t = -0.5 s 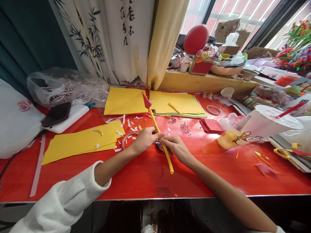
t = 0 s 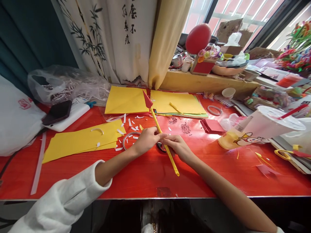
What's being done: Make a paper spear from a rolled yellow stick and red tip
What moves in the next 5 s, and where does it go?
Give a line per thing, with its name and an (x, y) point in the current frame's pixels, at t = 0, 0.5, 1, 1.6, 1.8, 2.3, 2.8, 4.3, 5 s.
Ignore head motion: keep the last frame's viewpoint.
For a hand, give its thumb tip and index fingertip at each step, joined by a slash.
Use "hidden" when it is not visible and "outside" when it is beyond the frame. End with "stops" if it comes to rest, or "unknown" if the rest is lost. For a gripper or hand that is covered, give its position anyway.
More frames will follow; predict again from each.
yellow paper spear with red tip: (159, 130) (160, 127) (160, 127) (160, 127) (158, 126) (160, 127) (161, 126) (162, 123) (155, 124)
left hand: (167, 133)/(162, 138) (164, 135)/(161, 139) (168, 134)/(163, 139) (167, 135)/(161, 140) (165, 133)/(160, 137) (167, 132)/(163, 135) (166, 129)/(163, 136) stops
right hand: (162, 140)/(163, 149) (160, 139)/(164, 149) (158, 141)/(160, 154) (157, 145)/(159, 162) (158, 143)/(158, 163) (160, 140)/(161, 150) (162, 139)/(163, 151) (173, 136)/(166, 139) (165, 138)/(166, 126)

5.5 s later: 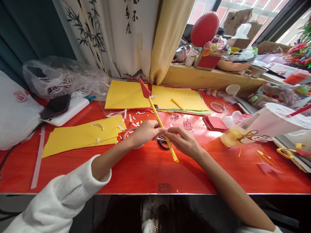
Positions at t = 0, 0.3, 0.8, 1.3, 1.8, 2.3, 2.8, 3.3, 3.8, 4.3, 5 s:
yellow paper spear with red tip: (160, 123) (161, 122) (159, 119) (157, 116) (179, 110) (190, 120) (191, 129) (183, 127) (185, 120) (181, 121) (175, 119)
left hand: (167, 129)/(163, 133) (168, 130)/(163, 136) (170, 125)/(168, 128) (167, 120)/(164, 123) (169, 123)/(167, 133) (176, 134)/(175, 142) (176, 145)/(171, 154) (174, 144)/(167, 155) (177, 139)/(177, 145) (163, 135)/(162, 139) (164, 136)/(160, 138)
right hand: (170, 138)/(164, 136) (171, 134)/(167, 137) (177, 124)/(175, 125) (171, 131)/(170, 133) (164, 134)/(164, 135) (176, 126)/(167, 124) (174, 141)/(162, 139) (169, 141)/(163, 144) (180, 123)/(176, 132) (178, 124)/(174, 130) (167, 133)/(162, 128)

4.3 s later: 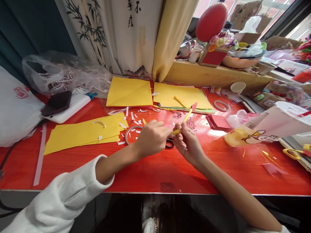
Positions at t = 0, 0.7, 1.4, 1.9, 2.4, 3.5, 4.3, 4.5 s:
yellow paper spear with red tip: (186, 120) (179, 117) (185, 118) (182, 122) (181, 121) (169, 115) stops
left hand: (166, 133)/(165, 138) (168, 135)/(163, 136) (169, 128)/(173, 113) (167, 127)/(170, 124) (162, 126)/(168, 123) (171, 118)/(166, 124) (171, 121)/(164, 127) (173, 125)/(167, 130)
right hand: (183, 122)/(178, 128) (170, 132)/(165, 126) (172, 129)/(168, 121) (166, 135)/(162, 135) (170, 138)/(164, 131) (175, 127)/(173, 136) (171, 127)/(166, 134) (168, 130)/(165, 138)

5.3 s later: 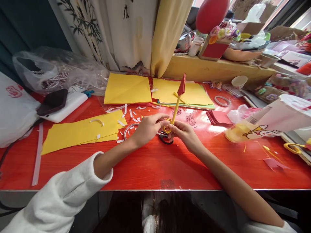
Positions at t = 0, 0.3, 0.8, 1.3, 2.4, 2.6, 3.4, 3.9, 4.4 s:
yellow paper spear with red tip: (175, 111) (179, 113) (181, 114) (183, 116) (180, 108) (178, 107) (181, 107) (181, 109) (175, 110)
left hand: (169, 122)/(172, 120) (168, 122)/(173, 121) (166, 124)/(174, 123) (166, 124)/(175, 124) (172, 121)/(173, 119) (171, 121)/(171, 120) (171, 124)/(175, 114) (170, 126)/(176, 118) (171, 126)/(178, 120)
right hand: (169, 125)/(167, 128) (170, 125)/(167, 129) (170, 126)/(167, 129) (169, 130)/(165, 130) (175, 120)/(172, 125) (173, 121)/(172, 128) (176, 120)/(171, 121) (174, 123)/(168, 126) (173, 127)/(169, 132)

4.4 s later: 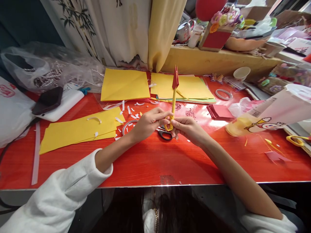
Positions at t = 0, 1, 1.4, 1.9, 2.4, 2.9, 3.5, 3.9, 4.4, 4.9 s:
yellow paper spear with red tip: (173, 105) (175, 105) (177, 104) (168, 109) (166, 108) (160, 106) (156, 105) (157, 103) (161, 105) (165, 106)
left hand: (169, 121)/(176, 115) (168, 121)/(177, 118) (166, 113)/(172, 106) (171, 122)/(171, 118) (168, 120)/(169, 120) (165, 117)/(164, 117) (167, 117)/(167, 116) (167, 117)/(168, 118) (169, 120)/(164, 122) (169, 120)/(159, 123)
right hand: (171, 122)/(167, 128) (170, 123)/(166, 124) (171, 119)/(168, 124) (167, 125)/(166, 131) (164, 125)/(165, 134) (166, 121)/(161, 125) (170, 121)/(163, 111) (169, 122)/(163, 112) (168, 123)/(162, 114) (166, 125)/(159, 117)

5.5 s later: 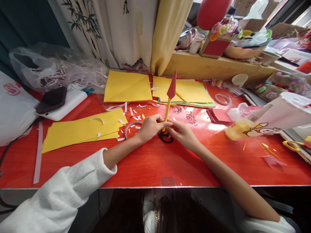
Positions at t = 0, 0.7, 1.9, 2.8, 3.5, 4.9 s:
yellow paper spear with red tip: (168, 109) (159, 107) (156, 108) (162, 110) (161, 110) (157, 108)
left hand: (172, 122)/(162, 126) (168, 116)/(164, 123) (170, 118)/(166, 122) (172, 121)/(168, 125) (170, 122)/(166, 126) (167, 114)/(165, 120)
right hand: (169, 128)/(162, 125) (174, 120)/(169, 120) (169, 125)/(168, 130) (168, 130)/(170, 136) (169, 133)/(169, 132) (168, 131)/(171, 136)

